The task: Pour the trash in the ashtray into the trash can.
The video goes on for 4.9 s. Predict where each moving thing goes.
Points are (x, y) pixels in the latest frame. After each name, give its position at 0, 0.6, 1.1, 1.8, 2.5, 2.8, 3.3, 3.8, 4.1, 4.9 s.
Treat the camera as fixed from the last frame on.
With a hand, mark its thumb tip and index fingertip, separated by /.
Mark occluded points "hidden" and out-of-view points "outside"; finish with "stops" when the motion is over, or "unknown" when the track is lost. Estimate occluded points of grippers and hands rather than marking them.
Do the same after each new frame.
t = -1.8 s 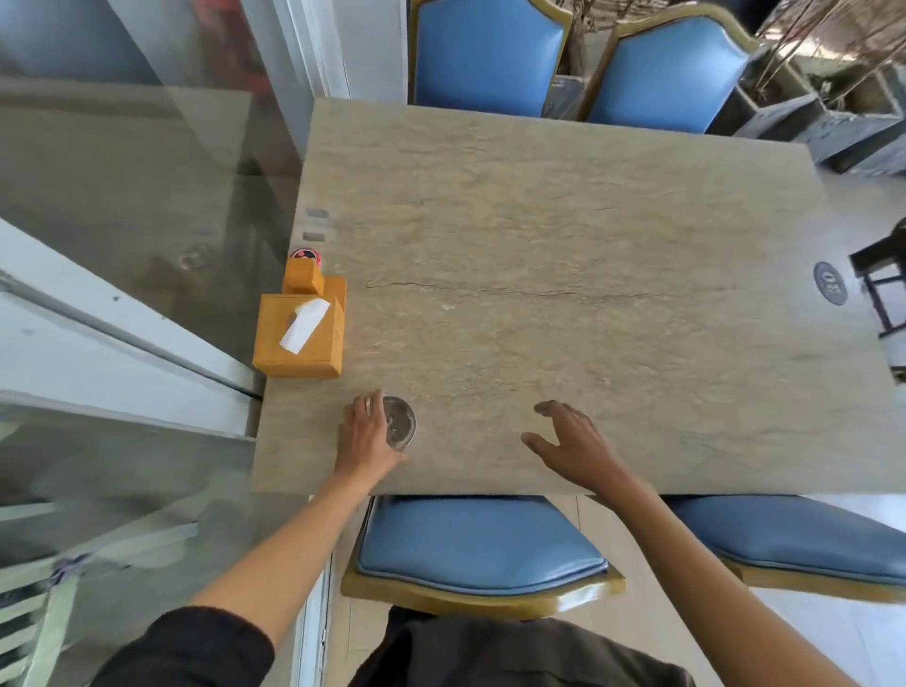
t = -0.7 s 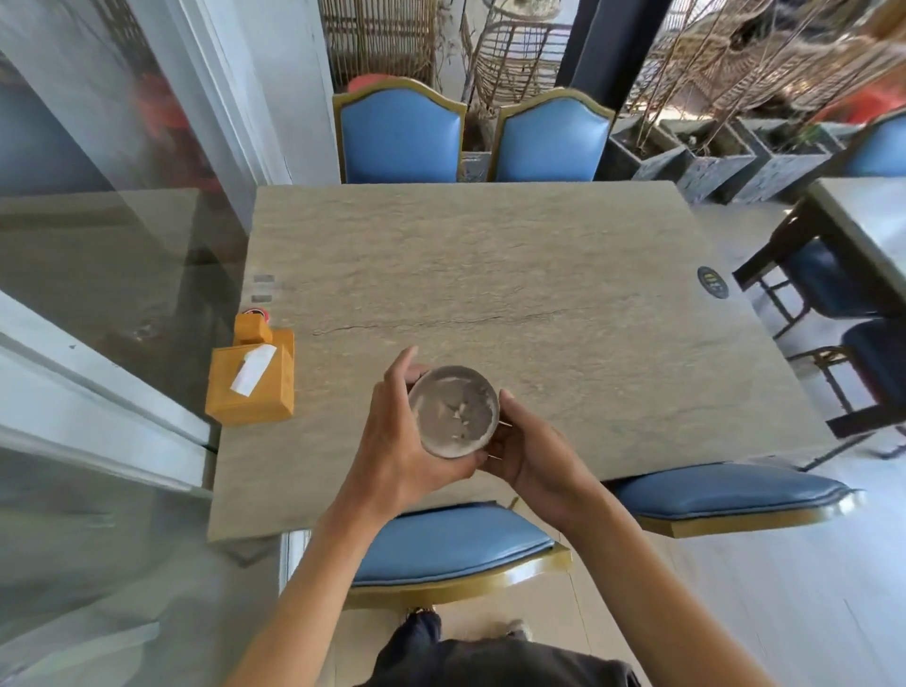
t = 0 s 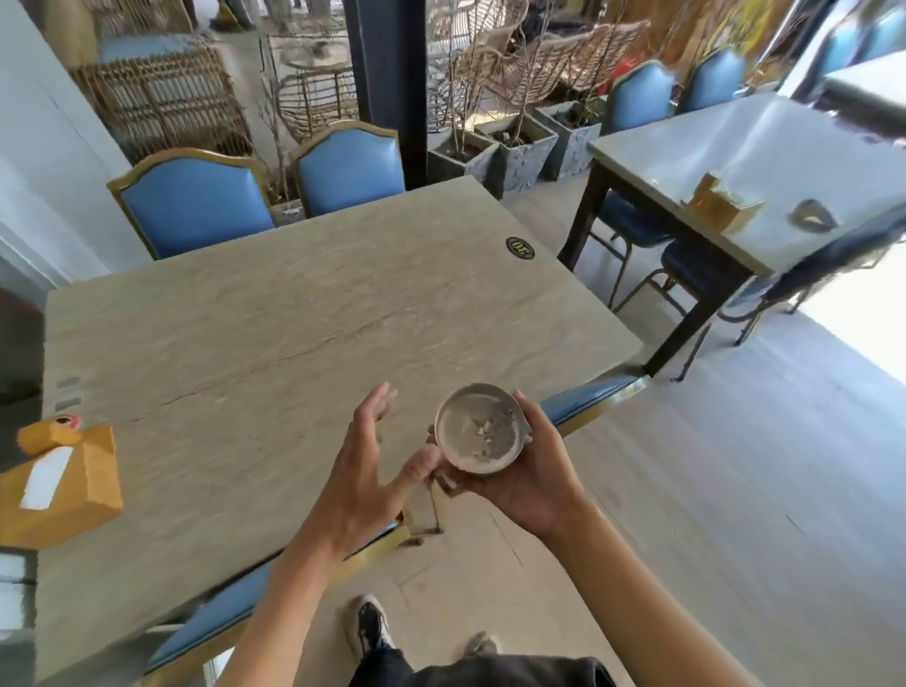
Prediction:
round metal ashtray: (480, 428) (676, 388) (700, 331) (753, 281) (701, 247) (661, 255) (612, 274) (586, 297) (578, 303) (568, 314)
left hand: (437, 453)/(387, 379) (587, 386)/(555, 335) (620, 308)/(601, 279) (685, 297)/(657, 282) (654, 271)/(630, 267) (624, 278)/(601, 278) (585, 316)/(569, 321) (555, 332)/(545, 337) (554, 340)/(546, 339) (555, 342)/(546, 340)
right hand: (504, 395)/(457, 409) (709, 367)/(652, 368) (732, 314)/(683, 324) (772, 260)/(731, 283) (708, 230)/(686, 252) (668, 237)/(650, 261) (612, 264)/(603, 277) (584, 285)/(573, 302) (577, 292)/(566, 307) (560, 306)/(561, 318)

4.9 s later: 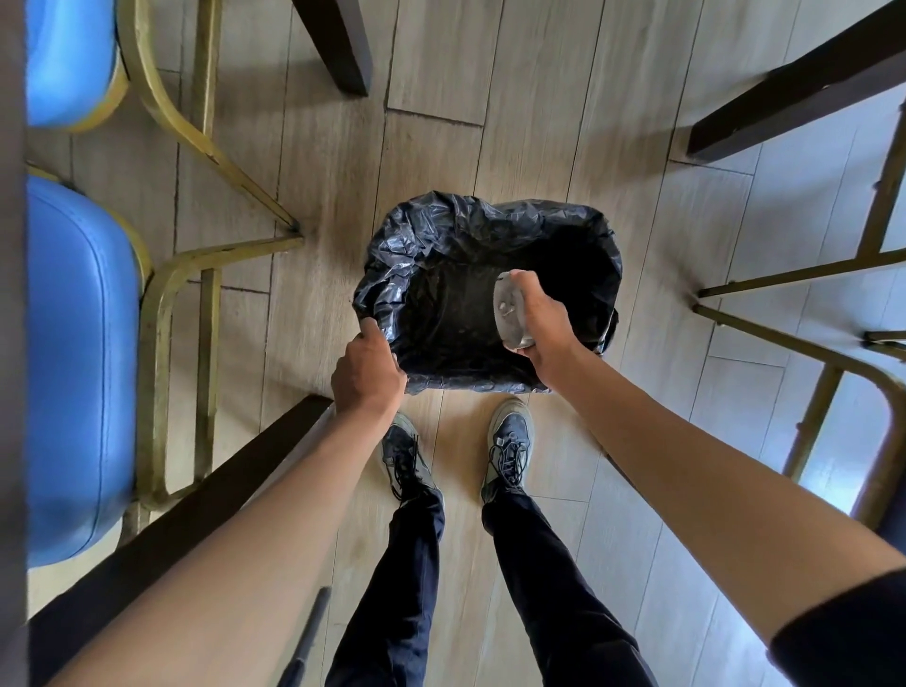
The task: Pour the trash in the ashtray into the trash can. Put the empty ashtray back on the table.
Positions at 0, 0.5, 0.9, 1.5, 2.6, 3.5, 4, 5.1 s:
round metal ashtray: (512, 310) (514, 307) (506, 304) (495, 301) (498, 332) (509, 333) (535, 350) hidden
right hand: (509, 277)/(501, 298) (504, 272)/(516, 294) (494, 282)/(518, 295) (464, 312)/(517, 285) (466, 358)/(513, 319) (480, 350)/(528, 321) (560, 323)/(534, 327) unknown

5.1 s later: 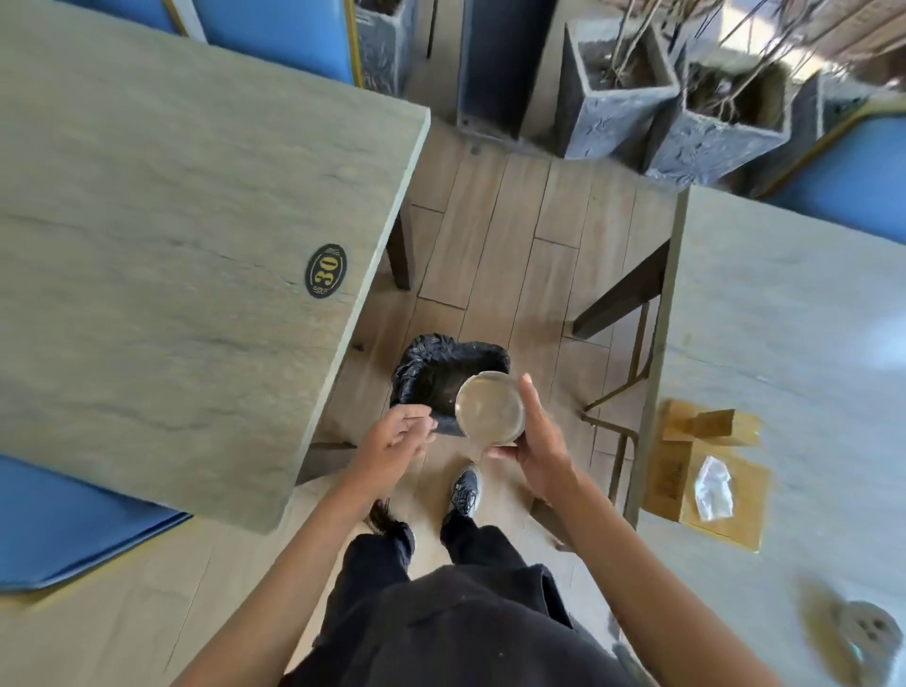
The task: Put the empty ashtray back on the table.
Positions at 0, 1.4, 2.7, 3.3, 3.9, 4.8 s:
round metal ashtray: (490, 408) outside outside outside (7, 206) (25, 179)
left hand: (429, 422)/(433, 414) outside outside outside (10, 235)/(1, 185) (30, 206)/(8, 164)
right hand: (519, 377)/(490, 392) outside outside (37, 282)/(81, 264) (42, 280)/(86, 261) (46, 281)/(86, 260)

